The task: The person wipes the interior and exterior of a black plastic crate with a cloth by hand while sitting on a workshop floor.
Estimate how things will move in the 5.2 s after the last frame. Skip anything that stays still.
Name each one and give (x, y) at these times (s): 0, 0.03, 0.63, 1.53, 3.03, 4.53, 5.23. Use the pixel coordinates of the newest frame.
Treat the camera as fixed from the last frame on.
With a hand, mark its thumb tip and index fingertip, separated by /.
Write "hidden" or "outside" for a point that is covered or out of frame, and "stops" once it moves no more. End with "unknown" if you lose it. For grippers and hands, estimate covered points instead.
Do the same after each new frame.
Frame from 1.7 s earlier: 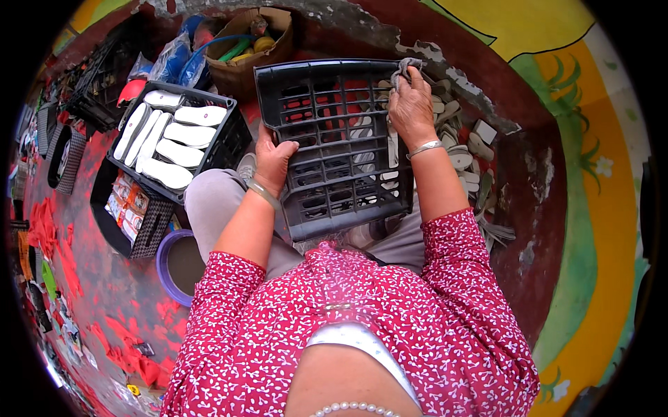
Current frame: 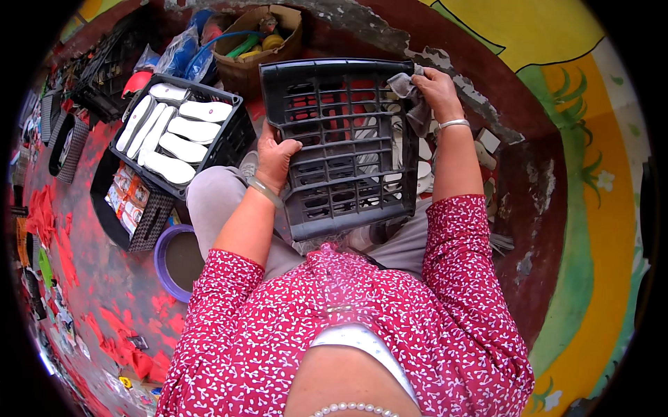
grey cleaning cloth: (409, 96) (409, 96) (408, 74) (409, 100) (335, 98) (423, 127) (405, 98)
right hand: (413, 77)/(411, 75) (413, 77)/(413, 74) (405, 70)/(417, 58) (405, 95)/(401, 90) (324, 121)/(321, 101) (443, 113)/(432, 103) (403, 113)/(400, 102)

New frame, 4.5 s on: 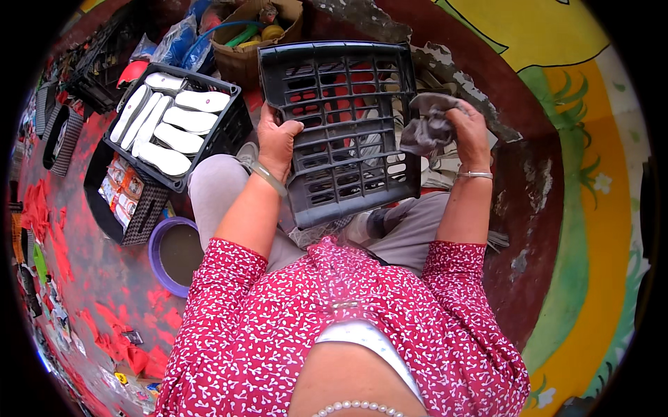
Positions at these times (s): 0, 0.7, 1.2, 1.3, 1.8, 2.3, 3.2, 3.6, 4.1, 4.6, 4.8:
grey cleaning cloth: (428, 123) (411, 93) (413, 99) (415, 99) (409, 75) (409, 116) (411, 94) (299, 95) (301, 134) (336, 117) (309, 127)
left hand: (300, 122)/(290, 94) (301, 125)/(292, 94) (302, 131)/(292, 98) (302, 129)/(294, 97) (304, 125)/(293, 94) (301, 118)/(289, 89) (292, 106)/(284, 86) (259, 93)/(285, 86) (282, 91)/(288, 81) (283, 93)/(290, 85) (283, 93)/(283, 85)
right hand: (449, 111)/(438, 99) (408, 108)/(405, 97) (418, 107)/(413, 93) (421, 104)/(414, 90) (407, 87)/(406, 74) (416, 124)/(412, 118) (416, 112)/(414, 93) (309, 122)/(300, 97) (317, 157)/(303, 141) (342, 140)/(335, 119) (319, 152)/(310, 129)

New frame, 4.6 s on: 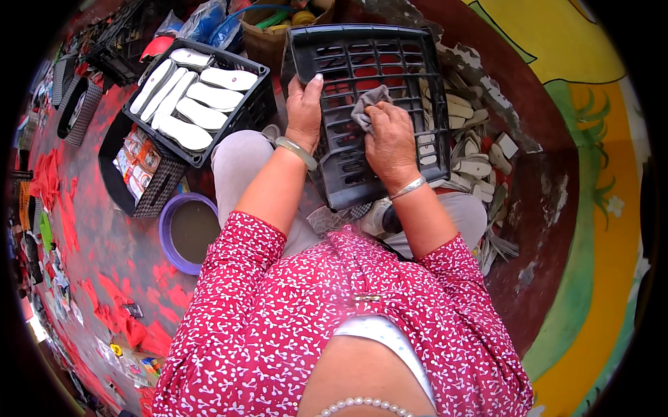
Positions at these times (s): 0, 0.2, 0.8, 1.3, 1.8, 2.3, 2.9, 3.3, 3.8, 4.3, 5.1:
grey cleaning cloth: (369, 106) (342, 113) (396, 100) (397, 105) (424, 105) (341, 109) (422, 120) (411, 129) (408, 135) (439, 91) (432, 49)
right hand: (373, 130)/(369, 108) (349, 139)/(343, 115) (402, 122)/(396, 107) (400, 125)/(398, 108) (421, 123)/(422, 109) (330, 144)/(326, 119) (417, 138)/(421, 115) (419, 140)/(420, 125) (413, 157)/(408, 142) (439, 112)/(439, 89) (431, 68)/(427, 48)

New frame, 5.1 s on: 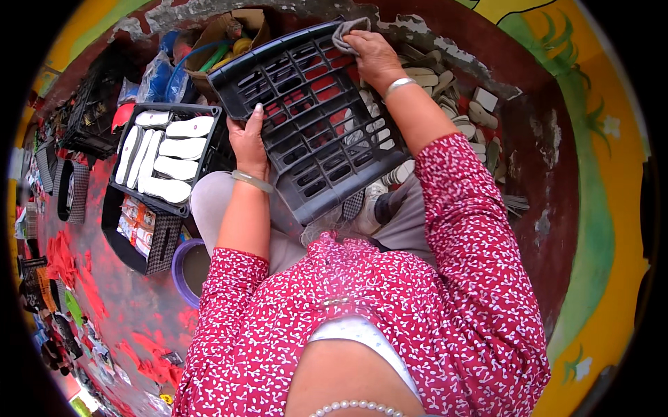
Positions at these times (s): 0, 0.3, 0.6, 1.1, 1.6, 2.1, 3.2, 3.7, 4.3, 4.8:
grey cleaning cloth: (350, 34) (402, 134) (370, 152) (273, 143) (284, 177) (308, 204) (267, 133) (280, 128) (332, 75) (344, 159)
left hand: (258, 107)/(248, 99) (252, 104)/(241, 98) (256, 102)/(244, 97) (240, 101)/(245, 96) (234, 102)/(241, 96) (240, 103)/(245, 96) (237, 107)/(242, 99) (238, 108)/(240, 100) (261, 105)/(244, 95) (266, 117)/(241, 103)
right hand: (357, 53)/(344, 35) (412, 157)/(399, 137) (369, 180)/(357, 156) (292, 148)/(276, 130) (305, 184)/(292, 175) (332, 210)/(321, 211) (276, 140)/(275, 142) (296, 151)/(275, 140) (340, 99)/(323, 81) (365, 181)/(352, 177)

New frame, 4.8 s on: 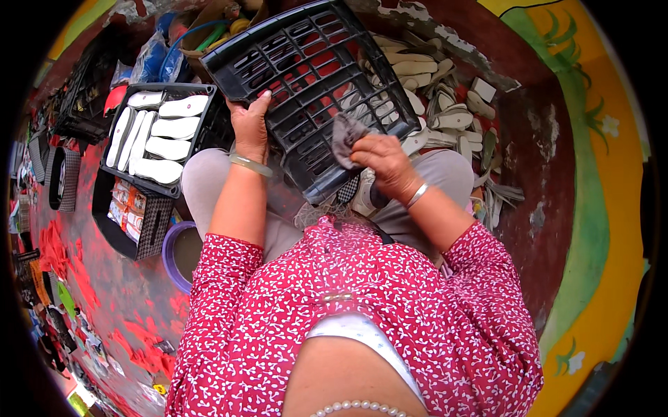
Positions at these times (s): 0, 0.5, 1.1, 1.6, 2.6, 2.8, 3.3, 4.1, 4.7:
grey cleaning cloth: (349, 139) (389, 77) (398, 96) (403, 99) (404, 119) (342, 139) (374, 137) (323, 161) (389, 117)
left hand: (269, 92)/(242, 77) (265, 89)/(242, 75) (265, 94)/(238, 79) (268, 91)/(246, 77) (261, 83)/(244, 71) (258, 80)/(242, 69) (260, 77)/(244, 67) (258, 81)/(240, 72) (260, 83)/(240, 73)
right hand: (369, 162)/(356, 157) (391, 104)/(387, 83) (397, 119)/(398, 99) (405, 113)/(407, 97) (412, 140)/(401, 114) (350, 161)/(334, 143) (384, 160)/(368, 155) (342, 171)/(328, 160) (400, 126)/(392, 109)

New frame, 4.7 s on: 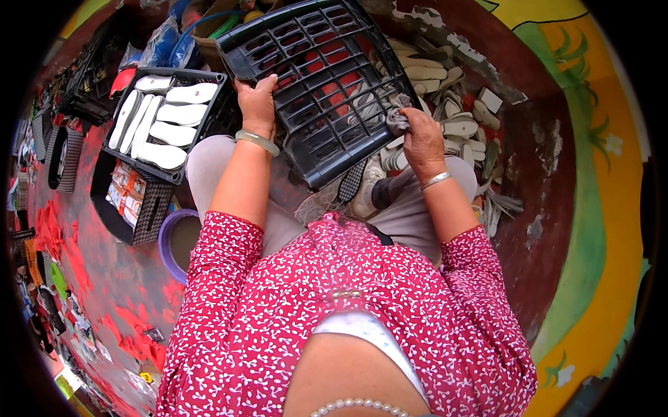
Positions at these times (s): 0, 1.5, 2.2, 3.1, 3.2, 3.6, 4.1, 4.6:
grey cleaning cloth: (398, 118) (426, 115) (410, 96) (411, 115) (409, 108) (416, 97) (404, 94) (391, 60)
left hand: (273, 73)/(253, 62) (276, 76)/(257, 64) (275, 78)/(256, 65) (276, 79)/(258, 67) (275, 80)/(258, 67) (278, 81)/(259, 66) (275, 81)/(257, 66) (278, 86)/(260, 70)
right hand: (408, 127)/(401, 110) (424, 100)/(419, 102) (404, 81)/(409, 82) (414, 99)/(414, 97) (411, 89)/(411, 88) (402, 77)/(405, 78) (399, 70)/(402, 72) (381, 38)/(384, 40)

